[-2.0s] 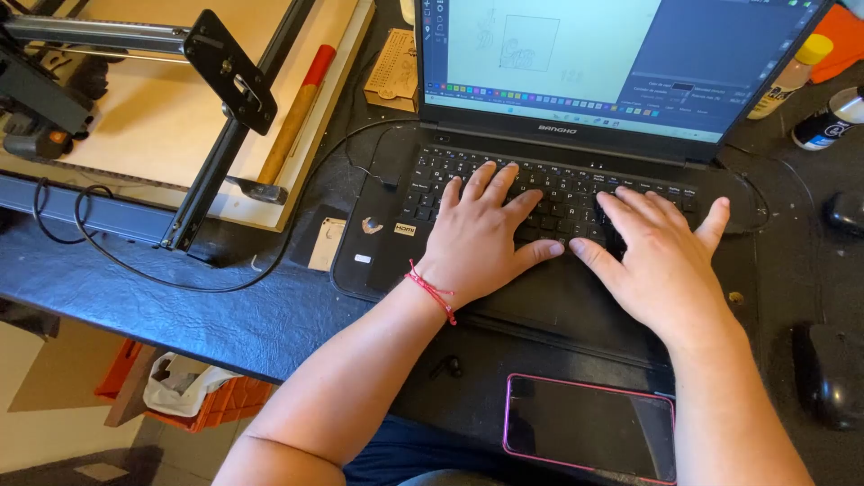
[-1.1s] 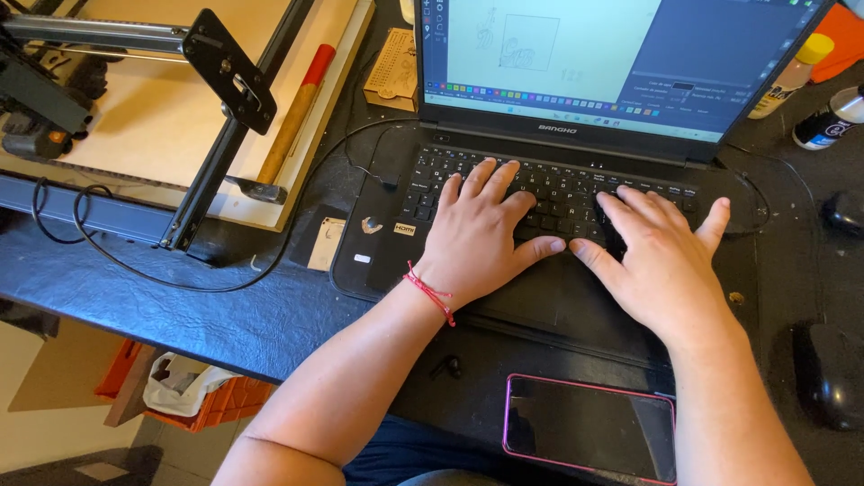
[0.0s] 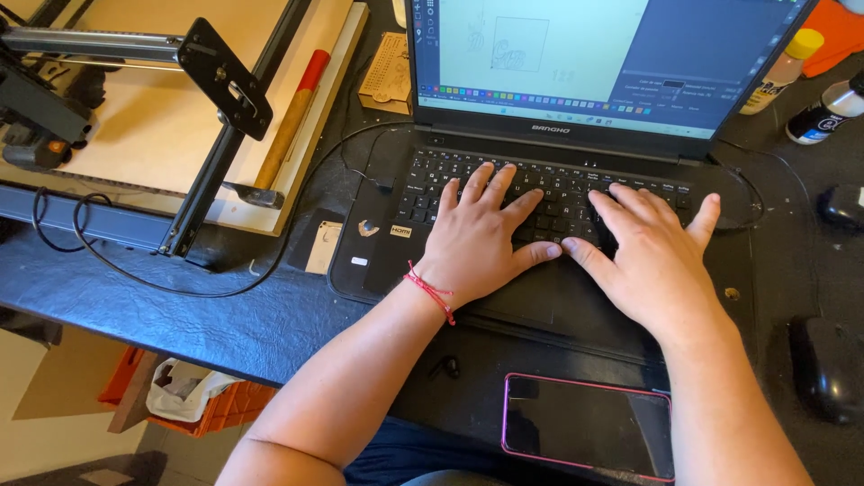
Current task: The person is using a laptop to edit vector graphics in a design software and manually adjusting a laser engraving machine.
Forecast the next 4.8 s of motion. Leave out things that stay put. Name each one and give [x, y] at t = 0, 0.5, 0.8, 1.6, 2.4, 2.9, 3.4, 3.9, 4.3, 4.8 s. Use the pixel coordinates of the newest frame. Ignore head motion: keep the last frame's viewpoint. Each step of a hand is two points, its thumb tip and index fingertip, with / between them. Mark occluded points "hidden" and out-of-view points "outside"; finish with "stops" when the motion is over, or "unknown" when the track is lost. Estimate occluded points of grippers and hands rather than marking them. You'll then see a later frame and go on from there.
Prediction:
black wired computer mouse: [825, 370] [825, 370] [825, 370] [810, 357] [805, 355] [808, 356] [811, 358] stops
left hand: [558, 246]/[539, 189] [558, 249]/[536, 189] [543, 242]/[523, 190] [484, 214]/[478, 184] [485, 216]/[481, 188] [484, 216]/[481, 189] [485, 217]/[482, 190] [487, 218]/[482, 191] [488, 218]/[482, 190] [500, 237]/[496, 196]
right hand: [571, 237]/[595, 194] [571, 238]/[595, 196] [596, 244]/[620, 192] [797, 358]/[832, 326] [794, 351]/[816, 321] [801, 352]/[822, 322] [802, 355]/[822, 326] [806, 355]/[824, 326] [805, 354]/[828, 325] [807, 354]/[835, 323]

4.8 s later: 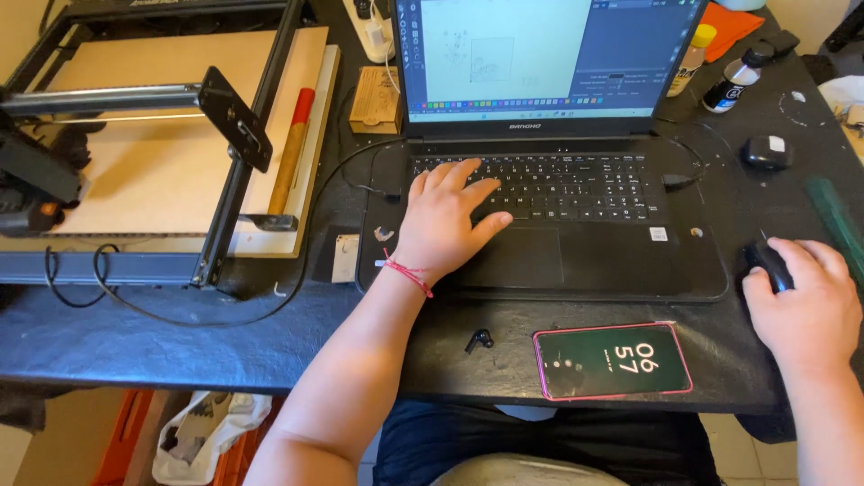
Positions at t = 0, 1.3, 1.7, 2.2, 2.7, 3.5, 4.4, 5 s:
left hand: [507, 217]/[495, 186] [561, 237]/[534, 210] stops

